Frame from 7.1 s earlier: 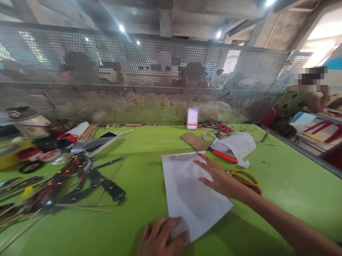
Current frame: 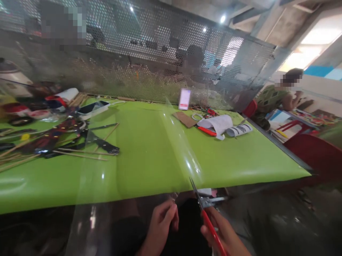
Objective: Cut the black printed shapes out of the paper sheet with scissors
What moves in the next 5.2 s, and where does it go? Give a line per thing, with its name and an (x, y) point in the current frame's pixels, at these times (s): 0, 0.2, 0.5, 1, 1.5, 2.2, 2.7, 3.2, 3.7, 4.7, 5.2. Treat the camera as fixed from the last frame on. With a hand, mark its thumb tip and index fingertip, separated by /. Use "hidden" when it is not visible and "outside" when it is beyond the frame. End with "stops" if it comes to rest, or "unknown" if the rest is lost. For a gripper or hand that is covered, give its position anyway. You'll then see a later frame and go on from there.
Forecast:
scissors with red and yellow handles: (205, 216) (204, 214) (201, 217) (196, 224) (190, 216) (185, 220) (183, 220) (183, 219) (181, 215) (178, 215) (177, 213)
large clear plastic sheet: (139, 171) (140, 172) (138, 172) (134, 172) (131, 171) (127, 174) (124, 178) (119, 181) (118, 182) stops
left hand: (179, 202)/(177, 221) (183, 193)/(184, 210) (184, 195)/(182, 214) (178, 200)/(177, 222) (176, 202)/(172, 225) (175, 198)/(173, 218) (176, 209)/(174, 229) (176, 221)/(172, 242) (174, 221)/(172, 239) (170, 214)/(169, 228) (169, 210)/(167, 224)

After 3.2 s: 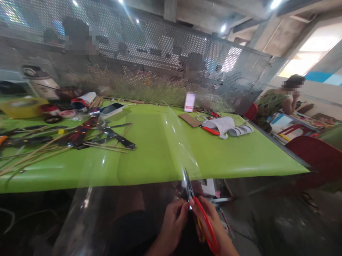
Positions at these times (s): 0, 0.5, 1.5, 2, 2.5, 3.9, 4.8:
scissors with red and yellow handles: (194, 202) (193, 199) (189, 200) (190, 195) (188, 195) (216, 211) (193, 193)
large clear plastic sheet: (140, 169) (139, 170) (137, 169) (137, 168) (136, 170) (141, 168) (135, 174)
left hand: (189, 201)/(186, 220) (188, 201)/(185, 218) (184, 196)/(182, 209) (183, 194)/(181, 206) (185, 196)/(182, 207) (184, 193)/(181, 209) (187, 203)/(187, 219)
right hand: (191, 198)/(193, 209) (191, 202)/(191, 206) (189, 201)/(185, 198) (189, 194)/(186, 200) (188, 193)/(184, 197) (222, 215)/(213, 222) (195, 192)/(192, 201)

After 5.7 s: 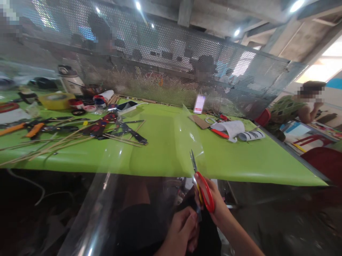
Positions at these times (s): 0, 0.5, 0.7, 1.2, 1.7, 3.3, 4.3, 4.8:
scissors with red and yellow handles: (199, 182) (197, 169) (198, 167) (197, 155) (193, 149) hidden (220, 130) (232, 150)
large clear plastic sheet: (150, 169) (146, 168) (147, 168) (151, 168) (151, 168) hidden hidden (159, 148)
left hand: (197, 209)/(195, 224) (196, 211)/(195, 227) (199, 212)/(198, 228) (205, 218)/(205, 236) (205, 210)/(205, 226) unknown
right hand: (198, 175)/(199, 187) (194, 167)/(199, 175) (192, 163)/(199, 169) (193, 150)/(197, 159) (193, 148)/(196, 149) unknown

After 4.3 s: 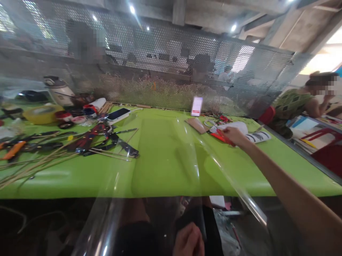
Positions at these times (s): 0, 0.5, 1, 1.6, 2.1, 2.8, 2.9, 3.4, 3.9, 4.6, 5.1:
scissors with red and yellow handles: (220, 134) (235, 156) (238, 158) stops
large clear plastic sheet: hidden (150, 164) (153, 165) (155, 155) (164, 177) (144, 170) (143, 164) (146, 111) (146, 151) (156, 161) (153, 144)
right hand: (218, 131)/(219, 130) (233, 152)/(235, 149) (183, 152)/(183, 151) (198, 150)/(194, 141) (200, 167)/(195, 161) (192, 160)/(187, 152) (190, 157)/(185, 148) (190, 130)/(187, 118) (169, 132)/(171, 125) (168, 138)/(166, 139) (157, 129)/(159, 126)

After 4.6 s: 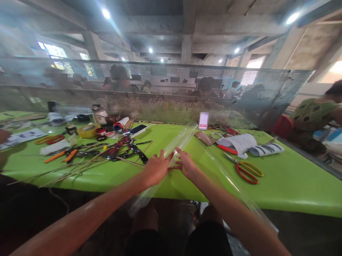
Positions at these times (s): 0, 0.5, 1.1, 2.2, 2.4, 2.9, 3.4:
large clear plastic sheet: (166, 165) (164, 150) (157, 109) (161, 117) stops
narrow strip of clear plastic: (232, 182) (232, 182) (232, 182) (210, 153) (223, 173) (196, 153) (186, 164)
left hand: (171, 168)/(174, 153) (171, 155)/(162, 141) (164, 148)/(170, 145) (168, 152)/(171, 152) (172, 155)/(175, 155) (180, 145)/(184, 143) (173, 151)/(173, 146)
right hand: (176, 148)/(174, 149) (167, 140)/(169, 138) (168, 114)/(167, 110) (211, 150)/(213, 149) (216, 161)/(217, 159) (203, 166)/(203, 168) (210, 177)/(211, 181)

